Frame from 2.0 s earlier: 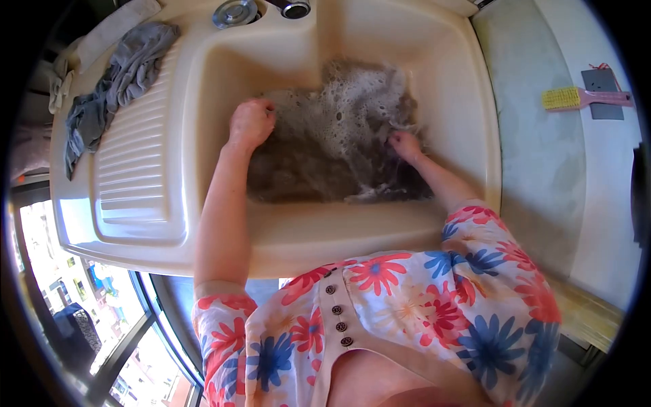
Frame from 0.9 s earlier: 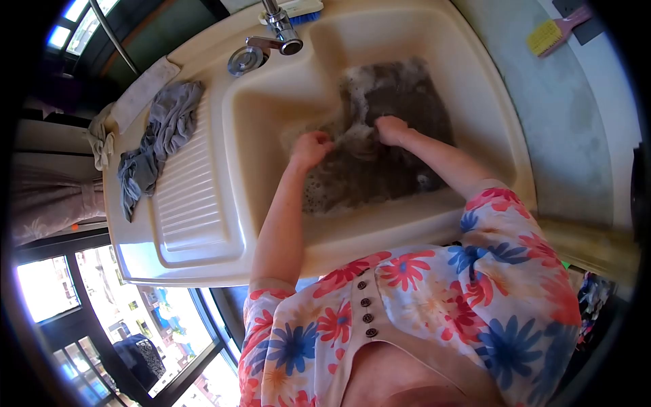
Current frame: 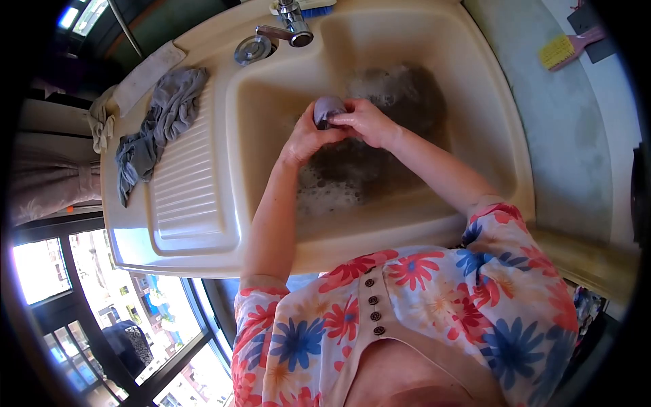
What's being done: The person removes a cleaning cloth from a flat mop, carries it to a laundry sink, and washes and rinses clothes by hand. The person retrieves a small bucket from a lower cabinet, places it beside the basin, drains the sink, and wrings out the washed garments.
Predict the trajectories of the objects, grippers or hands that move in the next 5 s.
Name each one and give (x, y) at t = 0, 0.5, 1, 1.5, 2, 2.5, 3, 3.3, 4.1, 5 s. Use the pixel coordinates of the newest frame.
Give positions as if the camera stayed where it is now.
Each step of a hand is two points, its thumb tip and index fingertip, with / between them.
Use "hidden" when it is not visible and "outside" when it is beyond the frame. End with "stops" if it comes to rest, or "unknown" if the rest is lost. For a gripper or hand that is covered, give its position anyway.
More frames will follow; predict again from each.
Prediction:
small lavender-gray cloth: (328, 111) (322, 120) (323, 115) (315, 119) (309, 108) (313, 113) (308, 114) (308, 115) (322, 119) (294, 109)
round metal drain strainer basket: hidden hidden hidden hidden hidden hidden hidden (364, 130) (342, 131) (319, 112)
left hand: (341, 131)/(336, 111) (340, 136)/(336, 131) (322, 127)/(319, 120) (316, 125)/(312, 121) (301, 121)/(296, 116) (304, 129)/(299, 121) (300, 131)/(298, 125) (298, 130)/(296, 123) (330, 135)/(325, 129) (307, 122)/(311, 122)
right hand: (331, 119)/(328, 113) (328, 116)/(316, 106) (333, 131)/(324, 118) (316, 122)/(307, 109) (346, 208)/(341, 202) (381, 160)/(385, 154) (367, 128)/(372, 125) (368, 115)/(370, 118) (345, 124)/(338, 108) (344, 116)/(344, 111)

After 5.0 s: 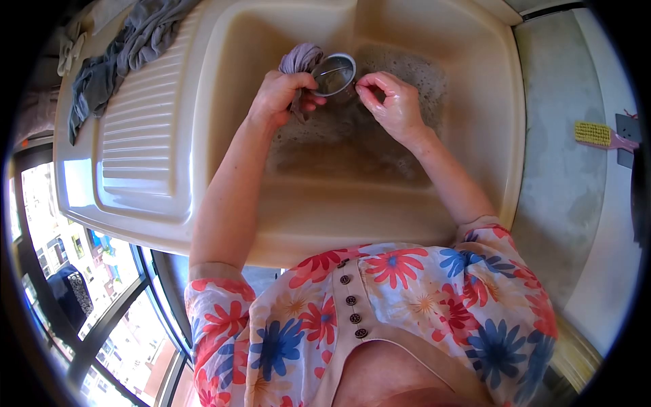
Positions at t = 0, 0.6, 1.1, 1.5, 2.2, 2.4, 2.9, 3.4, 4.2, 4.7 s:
small lavender-gray cloth: (301, 61) (304, 58) (311, 66) (316, 73) (312, 74) (311, 71) (311, 71) (315, 72) (310, 71) (302, 68)
round metal drain strainer basket: (333, 75) (332, 78) (329, 88) (328, 101) (386, 109) (395, 107) (365, 108) stops
left hand: (313, 82)/(316, 82) (311, 80)/(307, 73) (311, 86)/(304, 69) (313, 93)/(305, 76) (310, 93)/(303, 79) (307, 91)/(300, 76) (307, 91)/(300, 73) (312, 92)/(304, 74) (304, 88)/(300, 73) (296, 85)/(292, 70)
right hand: (362, 90)/(364, 85) (377, 85)/(373, 86) (374, 107)/(368, 97) (341, 117)/(339, 108) (387, 116)/(389, 123) (393, 118)/(395, 124) (365, 125)/(366, 119) (353, 141)/(350, 123) (392, 72)/(398, 74) outside

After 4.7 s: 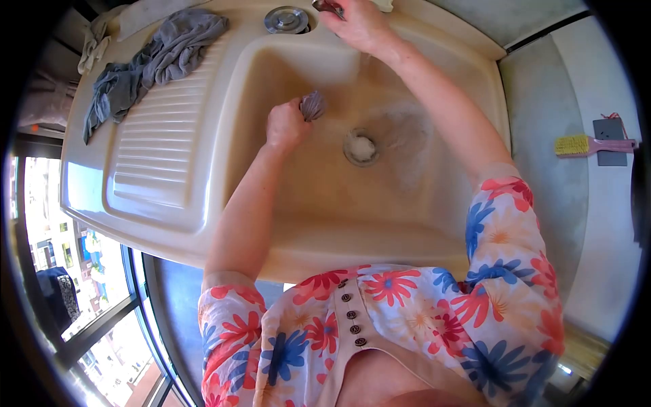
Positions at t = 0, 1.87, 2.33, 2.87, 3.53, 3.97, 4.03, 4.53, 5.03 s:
small lavender-gray cloth: (310, 106) hidden hidden (283, 84) (297, 90) (299, 91) (299, 92) (300, 93) (310, 100)
chrome gooseneck faucet: (331, 6) hidden hidden hidden (351, 34) stops

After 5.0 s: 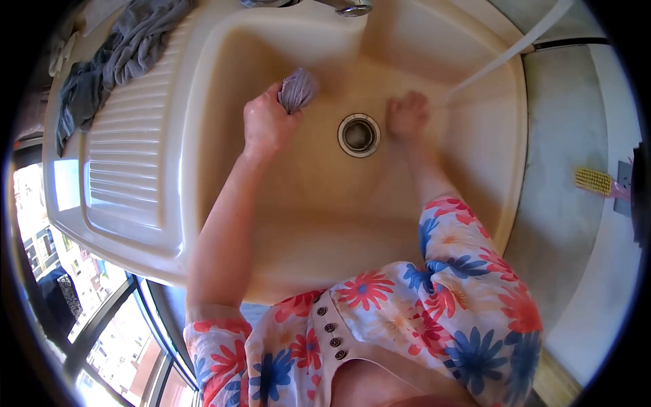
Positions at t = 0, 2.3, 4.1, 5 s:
small lavender-gray cloth: (296, 91) (300, 90) hidden (311, 127)
right hand: (385, 103)/(403, 91) (414, 136)/(413, 132) unknown

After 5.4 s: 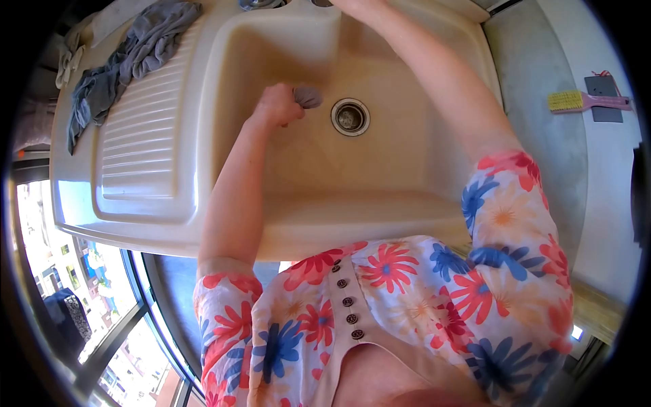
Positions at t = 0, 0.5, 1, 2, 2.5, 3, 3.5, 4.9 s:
small lavender-gray cloth: (305, 98) (329, 79) (328, 112) (285, 101) (293, 100) (279, 118) (166, 106) (139, 122)
round metal sink stopper: (262, 3) (262, 3) (262, 3) (262, 3) outside (352, 105) (349, 116) (345, 116)
chrome gooseneck faucet: (322, 2) outside outside outside outside outside outside outside
left hand: (297, 113)/(293, 110) (355, 107)/(347, 104) (330, 122)/(326, 112) (297, 95)/(282, 85) (287, 102)/(277, 102) (292, 88)/(274, 96) (150, 84)/(143, 98) outside
right hand: outside (342, 82)/(336, 70) (336, 126)/(333, 117) (303, 56)/(298, 55) outside (344, 96)/(345, 91) (347, 115)/(349, 109) (423, 179)/(432, 162)

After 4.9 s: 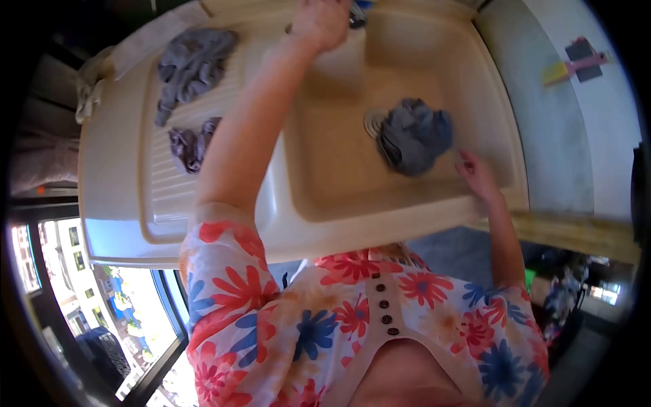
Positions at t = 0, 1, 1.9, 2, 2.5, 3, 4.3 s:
chrome gooseneck faucet: (353, 14) hidden hidden hidden hidden hidden (347, 35)
white cabinet door with black handle: hidden hidden (435, 204) (432, 205) (413, 237) (429, 230) (429, 230)
small translucent white bucket: hidden hidden hidden hidden (388, 194) (388, 194) (327, 323)
left hand: (334, 9)/outside (312, 226)/(312, 217) (393, 221)/(383, 212) (393, 222)/(385, 213) (415, 266)/(411, 256) (404, 229)/(404, 227) (327, 337)/(326, 336)
right hand: (458, 164)/(461, 149) (451, 175)/(448, 172) (455, 166)/(451, 164) (458, 164)/(454, 163) (464, 165)/(462, 164) (466, 162)/(465, 163) (451, 163)/(450, 166)

